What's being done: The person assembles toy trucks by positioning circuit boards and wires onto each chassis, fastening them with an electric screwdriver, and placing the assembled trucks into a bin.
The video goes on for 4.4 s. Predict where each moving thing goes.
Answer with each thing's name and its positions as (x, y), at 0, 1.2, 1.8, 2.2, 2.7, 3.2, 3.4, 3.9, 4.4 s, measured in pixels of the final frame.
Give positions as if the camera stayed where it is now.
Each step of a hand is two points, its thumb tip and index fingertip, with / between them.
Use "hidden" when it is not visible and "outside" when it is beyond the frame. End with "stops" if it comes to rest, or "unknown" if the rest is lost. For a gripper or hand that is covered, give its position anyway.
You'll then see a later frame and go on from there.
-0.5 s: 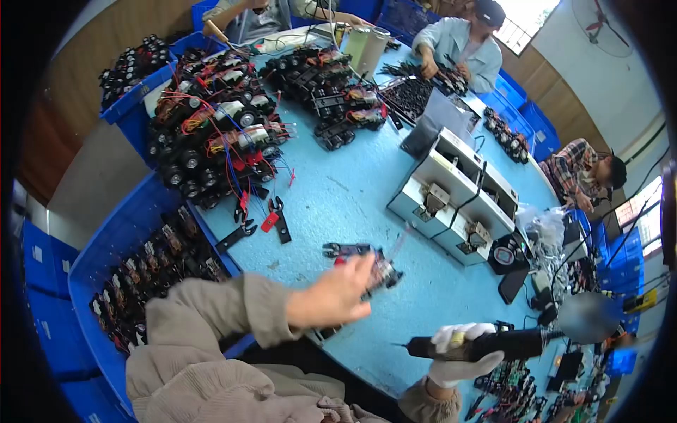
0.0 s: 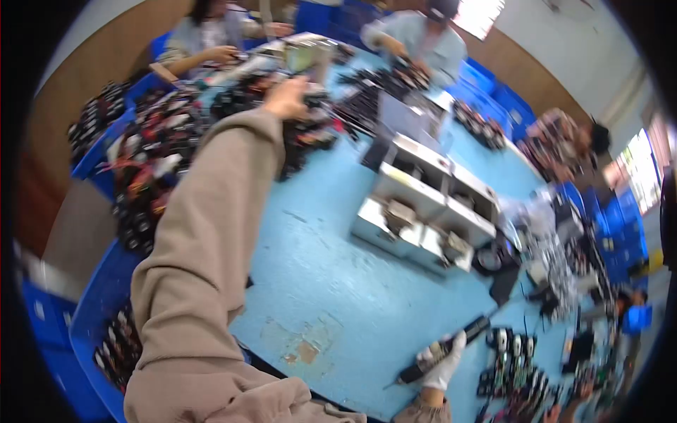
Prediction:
black electric screwdriver: (444, 350) (494, 360) (495, 379) (396, 378) (383, 368) (365, 325) stops
black toy truck chassis with wires: (495, 363) (432, 369) (346, 341) (338, 364) (334, 354) (328, 353) stops
left hand: (307, 108)/(304, 80) (418, 400)/(450, 388) (331, 401)/(352, 397) (318, 292)/(339, 292) (331, 318)/(324, 310) (327, 314)/(329, 308) (327, 319)/(329, 310) (322, 307)/(317, 299) (335, 316)/(334, 308)
right hand: (464, 331)/(445, 343) (484, 355)/(486, 357) (498, 364)/(491, 361) (385, 372)/(385, 362) (363, 361)/(367, 355) (337, 330)/(347, 317) stops

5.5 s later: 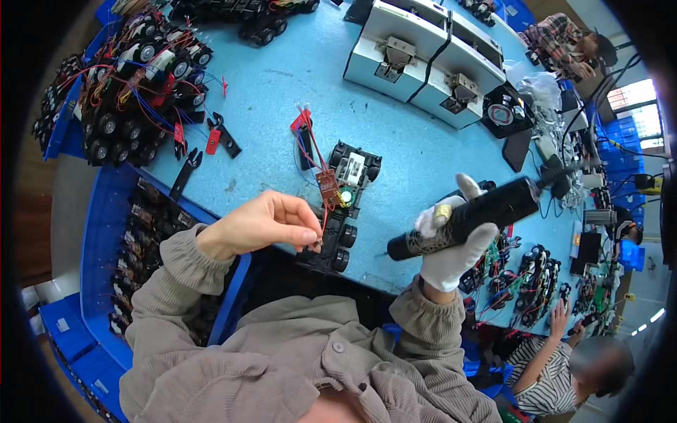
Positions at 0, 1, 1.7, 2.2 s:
black electric screwdriver: (465, 220) (452, 235) (548, 106) (522, 100)
left hand: (311, 235)/(321, 229) (337, 212)/(335, 206) (336, 205)/(327, 188) (334, 202)/(327, 182)
right hand: (497, 232)/(458, 177) (457, 282)/(421, 219) (581, 117)/(541, 89) (552, 92)/(515, 85)

